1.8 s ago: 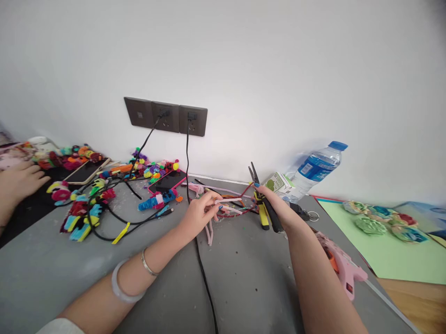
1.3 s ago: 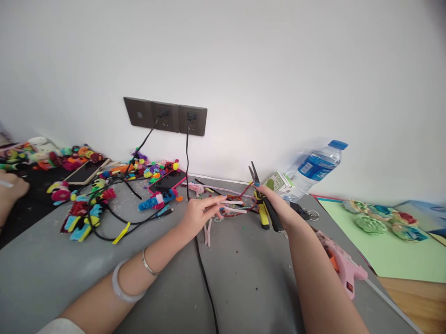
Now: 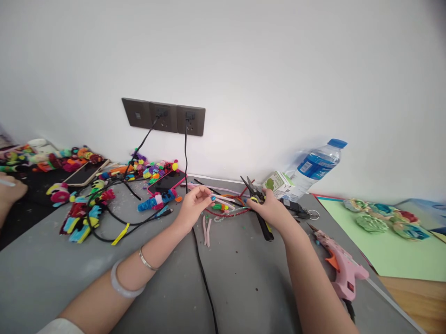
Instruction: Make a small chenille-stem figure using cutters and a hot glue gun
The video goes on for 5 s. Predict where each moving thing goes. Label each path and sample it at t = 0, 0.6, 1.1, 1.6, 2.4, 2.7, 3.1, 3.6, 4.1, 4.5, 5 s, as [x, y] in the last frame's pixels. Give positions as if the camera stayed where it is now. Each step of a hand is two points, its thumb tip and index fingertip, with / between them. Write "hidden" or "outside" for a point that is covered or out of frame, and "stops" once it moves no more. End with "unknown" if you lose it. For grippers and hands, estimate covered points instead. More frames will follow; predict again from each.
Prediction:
yellow and black cutters: [259, 204] [255, 230] [255, 230] [255, 230] [255, 230] [255, 230] [255, 230] [255, 230] [251, 209] [263, 200] [260, 203]
pink chenille stem: [224, 199] [219, 214] [227, 196] [225, 198] [227, 198] [230, 204] [230, 208] [220, 192] stops
left hand: [216, 196]/[210, 196] [221, 203]/[218, 199] [228, 208]/[225, 208] [228, 207]/[224, 209] [227, 209]/[220, 209] [230, 214]/[223, 215] [232, 221]/[223, 221] [221, 200]/[218, 199] stops
right hand: [245, 200]/[258, 191] [226, 207]/[225, 209] [230, 191]/[231, 197] [227, 194]/[229, 201] [231, 194]/[231, 200] [236, 194]/[234, 200] [232, 197]/[234, 200] [246, 189]/[248, 190] [244, 208]/[258, 203] [255, 190]/[260, 191] [267, 196]/[248, 208]

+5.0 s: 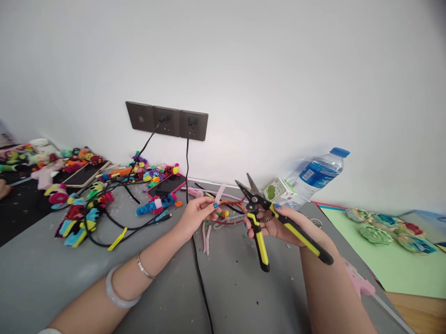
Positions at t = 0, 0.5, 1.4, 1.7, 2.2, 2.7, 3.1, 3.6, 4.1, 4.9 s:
yellow and black cutters: [263, 212] [254, 219] [251, 222] [247, 220] [248, 219] [245, 219] [241, 219] [247, 214] [264, 204] [263, 206]
pink chenille stem: [220, 195] [221, 195] [227, 206] [226, 206] [222, 198] [223, 203] [222, 206] [226, 208] [213, 193] [211, 232]
left hand: [221, 204]/[219, 205] [221, 204]/[218, 205] [219, 215]/[220, 218] [219, 216]/[220, 219] [215, 208]/[213, 211] [216, 213]/[215, 215] [219, 220]/[215, 220] [218, 221]/[215, 221] [211, 201]/[211, 201] [212, 219]/[220, 230]
right hand: [269, 204]/[249, 215] [259, 216]/[247, 231] [254, 236]/[233, 221] [239, 232]/[227, 215] [242, 230]/[229, 211] [235, 229]/[225, 216] [231, 227]/[221, 212] [235, 218]/[229, 211] [257, 201]/[243, 200] [255, 201]/[243, 200]

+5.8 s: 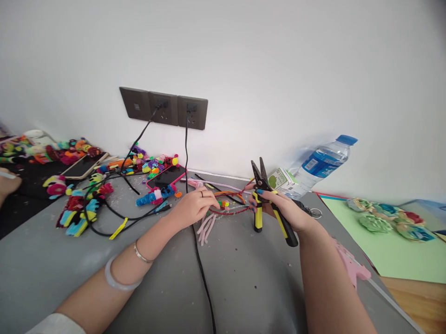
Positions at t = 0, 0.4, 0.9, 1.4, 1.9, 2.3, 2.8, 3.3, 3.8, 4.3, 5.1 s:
yellow and black cutters: [266, 195] [269, 194] [273, 195] [277, 195] [281, 196] [270, 203] [248, 206] [243, 199] [251, 201] [243, 203] [241, 223]
small green and orange chenille figure: [223, 204] [223, 204] [223, 204] [223, 204] [223, 204] [223, 204] [220, 198] [222, 205] [217, 195] [216, 201] [216, 201]
left hand: [208, 201]/[218, 210] [206, 194]/[216, 194] [216, 208]/[218, 197] [212, 210]/[217, 207] [216, 210]/[219, 210] [214, 203]/[218, 204] [213, 201]/[217, 195] [216, 207]/[220, 205] [210, 200]/[213, 197] [211, 201]/[214, 199] [207, 197]/[214, 197]

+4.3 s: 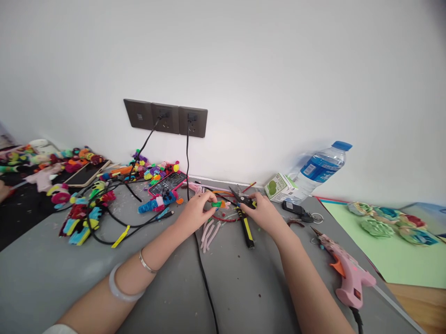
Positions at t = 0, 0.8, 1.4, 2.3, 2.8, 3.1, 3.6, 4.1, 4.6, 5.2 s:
yellow and black cutters: [245, 210] [244, 230] stops
pink chenille stem: [213, 235] [213, 236] [227, 208] [233, 197] [233, 197] [231, 200] [227, 203] [228, 201] [226, 204] [221, 199]
left hand: [213, 207]/[216, 205] [209, 203]/[215, 203] [219, 209]/[224, 210] [226, 208]/[221, 206] [227, 209]/[223, 209] [231, 217]/[222, 210] [228, 210]/[226, 219] [228, 212]/[224, 214] [227, 210]/[225, 213] [219, 197]/[218, 201]
right hand: [241, 204]/[247, 200] [223, 230]/[219, 232] [237, 204]/[233, 206] [230, 200]/[232, 202] [231, 198]/[233, 202] [229, 202]/[232, 204] [225, 204]/[230, 210] [226, 203]/[229, 207] stops

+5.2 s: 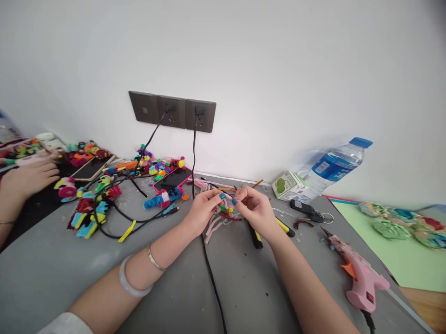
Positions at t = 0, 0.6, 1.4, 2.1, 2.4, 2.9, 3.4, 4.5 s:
pink chenille stem: [229, 197] [228, 197] [231, 199] [231, 198] [232, 201] [231, 205] [231, 210] [229, 211]
left hand: [227, 195]/[225, 198] [226, 195]/[224, 196] [227, 200]/[228, 197] [229, 202]/[230, 200] [233, 203]/[232, 207] [235, 206]/[233, 206] [235, 205]/[229, 209] [233, 205]/[231, 209]
right hand: [233, 200]/[240, 204] [232, 199]/[235, 203] [235, 195]/[234, 197] [234, 197]/[233, 196] [235, 200]/[232, 197] [234, 201]/[232, 200] [233, 200]/[228, 201] [235, 199]/[232, 203]

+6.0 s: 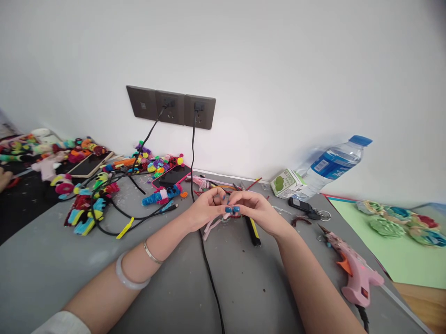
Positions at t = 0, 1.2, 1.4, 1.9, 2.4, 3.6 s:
pink chenille stem: [227, 204] [231, 198] [229, 197] [230, 195] [230, 198] [221, 187]
left hand: [235, 207]/[222, 200] [230, 199]/[224, 196] [230, 199]/[222, 196] [228, 197]/[227, 194] [226, 196]/[226, 195] [220, 188]/[219, 186]
right hand: [232, 207]/[229, 209] [235, 196]/[231, 196] [231, 198]/[231, 200] [233, 196]/[234, 202] [233, 199]/[236, 206] [273, 173]/[268, 192]

